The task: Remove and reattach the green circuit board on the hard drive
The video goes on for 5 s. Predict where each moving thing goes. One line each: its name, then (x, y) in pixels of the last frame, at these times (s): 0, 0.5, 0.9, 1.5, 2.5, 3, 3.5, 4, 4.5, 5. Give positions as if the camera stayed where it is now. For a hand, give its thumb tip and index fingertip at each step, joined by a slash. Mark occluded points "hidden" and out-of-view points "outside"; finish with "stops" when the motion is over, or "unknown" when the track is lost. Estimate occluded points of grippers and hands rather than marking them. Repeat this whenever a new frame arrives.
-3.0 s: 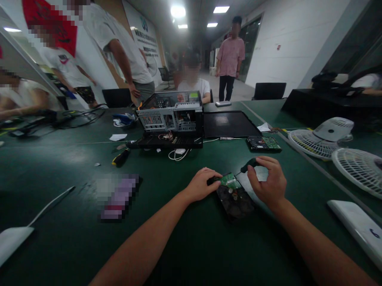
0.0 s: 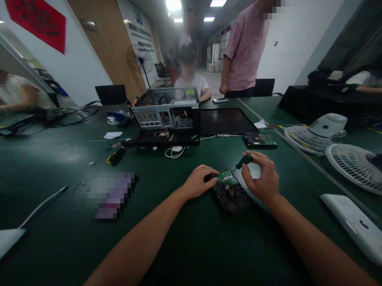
left hand: (217, 180)/(220, 174) (216, 180)/(221, 174) (216, 179)/(220, 173) (217, 180)/(221, 174) (217, 180)/(221, 174) (214, 180)/(221, 174) (215, 180)/(221, 174) (214, 178)/(221, 174) (214, 177)/(221, 174) (209, 180)/(221, 174)

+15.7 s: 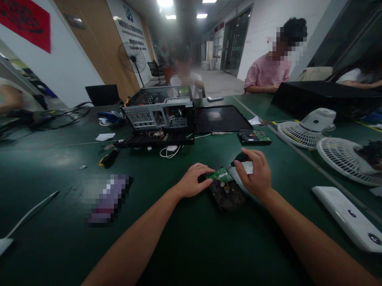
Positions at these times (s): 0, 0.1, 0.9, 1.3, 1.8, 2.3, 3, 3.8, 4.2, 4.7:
black hard drive with green circuit board: (226, 191) (226, 191) (226, 191) (225, 191) (218, 186) stops
dark green-handled screwdriver: (237, 160) (236, 160) (245, 168) (241, 172) (239, 171) (269, 161) (265, 163) (233, 171) (233, 172) (244, 162)
left hand: (212, 181)/(216, 171) (212, 181)/(217, 171) (205, 167)/(207, 163) (206, 167)/(206, 162) (205, 166)/(205, 160) (205, 166)/(205, 161) (207, 168)/(208, 162) (211, 175)/(216, 164) stops
right hand: (237, 162)/(242, 149) (239, 162)/(243, 148) (239, 169)/(237, 167) (237, 179)/(233, 177) (233, 177)/(231, 173) (267, 160)/(267, 161) (262, 162)/(264, 164) (227, 170)/(226, 171) (227, 170)/(225, 172) (239, 163)/(235, 156)

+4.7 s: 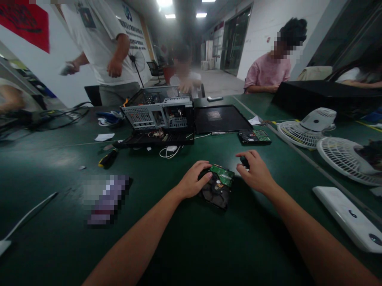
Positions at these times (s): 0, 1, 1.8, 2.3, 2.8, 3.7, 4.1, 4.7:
dark green-handled screwdriver: (244, 163) (239, 160) stops
left hand: (211, 174)/(213, 166) (210, 174)/(215, 170) (212, 177)/(217, 170) stops
right hand: (239, 164)/(236, 157) (237, 163)/(244, 148) (236, 164)/(241, 148) (238, 163)/(242, 150) (237, 162)/(245, 152) stops

